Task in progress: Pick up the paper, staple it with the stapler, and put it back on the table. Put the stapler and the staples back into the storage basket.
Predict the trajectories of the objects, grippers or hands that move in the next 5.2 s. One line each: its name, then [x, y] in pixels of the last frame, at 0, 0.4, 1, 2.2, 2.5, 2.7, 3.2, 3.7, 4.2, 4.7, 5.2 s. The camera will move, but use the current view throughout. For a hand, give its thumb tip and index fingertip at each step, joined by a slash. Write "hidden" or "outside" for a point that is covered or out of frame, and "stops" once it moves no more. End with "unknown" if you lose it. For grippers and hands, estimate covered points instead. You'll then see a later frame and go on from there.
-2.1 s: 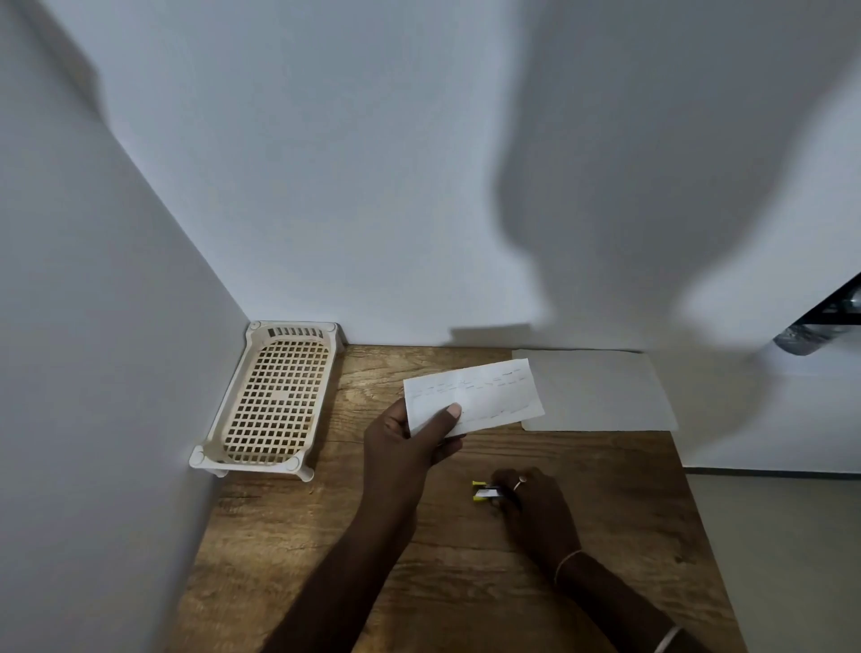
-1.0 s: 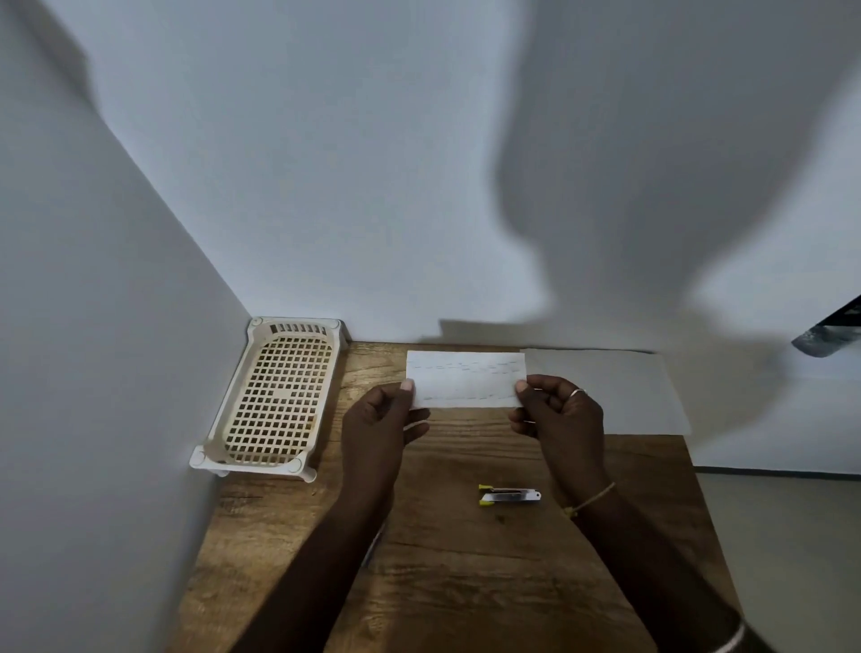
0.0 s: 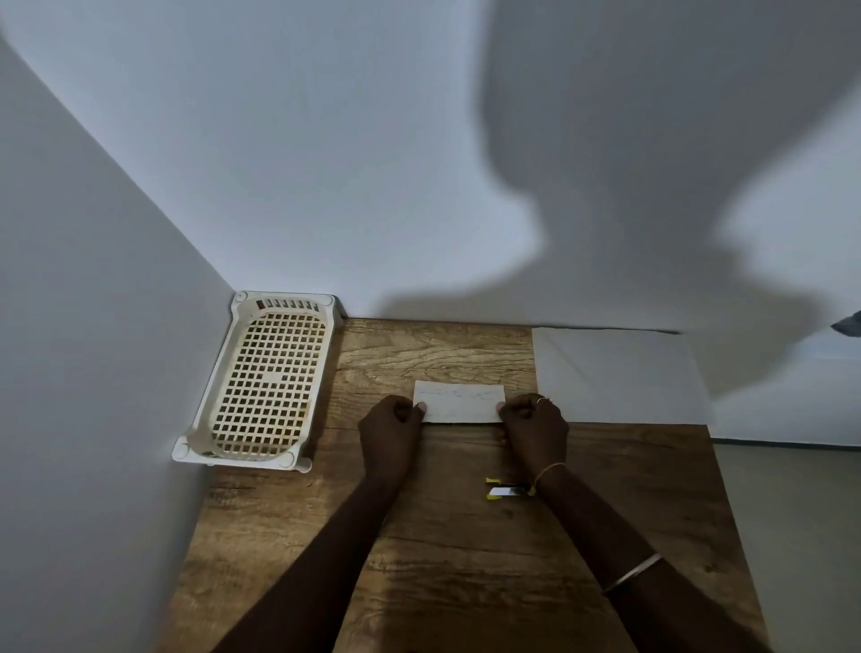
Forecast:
small folded white paper: [459, 403] [459, 403] [460, 380] [460, 338] stops
left hand: [421, 405]/[412, 405] [446, 452]/[432, 406] [450, 429]/[435, 385] [441, 375]/[427, 334] [392, 422]/[392, 384] [354, 488]/[358, 460] [374, 559]/[366, 511] [382, 552]/[371, 513] [384, 552]/[369, 505] [383, 556]/[369, 514] [384, 554]/[366, 515]
right hand: [501, 404]/[506, 408] [476, 440]/[486, 411] [469, 415]/[476, 385] [478, 361]/[479, 334] [459, 403]/[458, 374] [444, 469]/[438, 449] [398, 532]/[395, 520] [386, 527]/[387, 517] [382, 521]/[386, 517] [385, 504]/[382, 501] [380, 513]/[377, 512]

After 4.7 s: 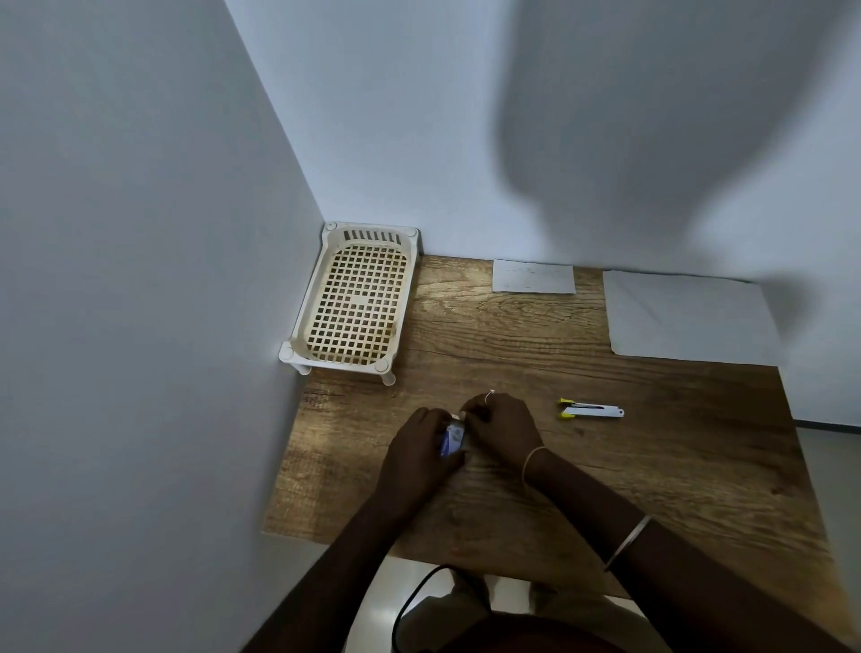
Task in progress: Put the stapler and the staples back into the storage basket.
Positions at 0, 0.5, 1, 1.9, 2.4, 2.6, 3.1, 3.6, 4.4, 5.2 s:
small blue staple box: [453, 436] [451, 437] [450, 438] [458, 437] [493, 425] [521, 414] [607, 404] [614, 412] [609, 413] [513, 352]
left hand: [468, 455]/[453, 421] [468, 453]/[451, 421] [469, 448]/[444, 406] [468, 438]/[458, 405] [490, 429]/[486, 382] [515, 417]/[515, 371] [594, 408]/[604, 364] [604, 413]/[612, 374] [584, 419]/[598, 377] [490, 359]/[503, 320]
right hand: [467, 414]/[462, 413] [463, 420]/[459, 421] [464, 424]/[458, 419] [474, 442]/[456, 409] [503, 428]/[486, 403] [534, 417]/[517, 385] [611, 415]/[602, 388] [614, 418]/[604, 395] [618, 426]/[603, 398] [515, 365]/[506, 344]

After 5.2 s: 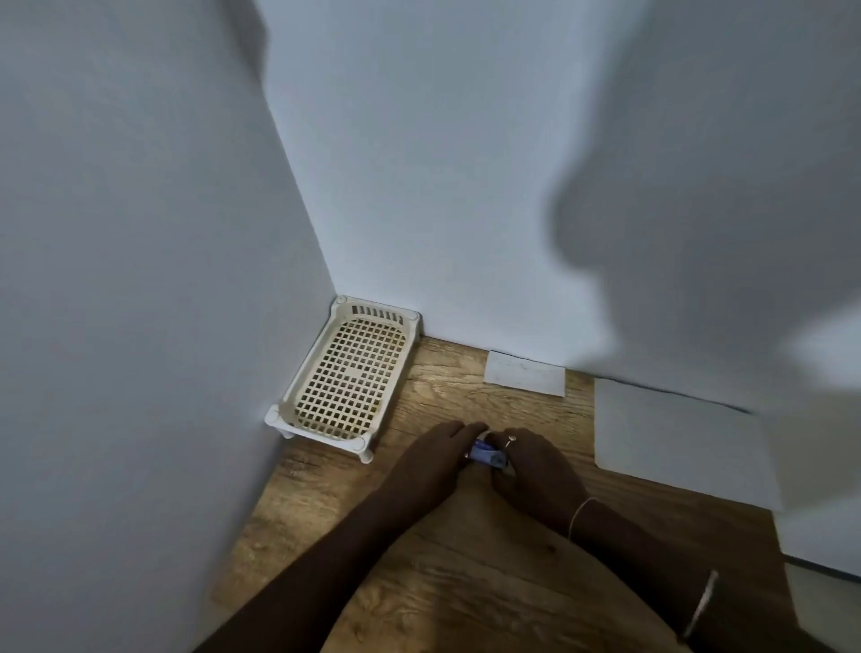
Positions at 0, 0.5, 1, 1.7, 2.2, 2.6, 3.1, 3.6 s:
small blue staple box: [487, 454] [392, 354] [368, 327] [362, 326] [354, 358] [348, 371] stops
left hand: [465, 456]/[483, 418] [368, 363]/[388, 343] [356, 327]/[373, 314] [352, 331]/[369, 312] [342, 360]/[355, 337] [339, 371]/[349, 357] [336, 376]/[346, 363] [341, 383]/[339, 359]
right hand: [489, 466]/[484, 442] [399, 366]/[401, 361] [383, 334]/[380, 326] [376, 330]/[375, 322] [355, 367]/[359, 351] [350, 378]/[354, 365] [345, 376]/[355, 370] [347, 384]/[357, 361]

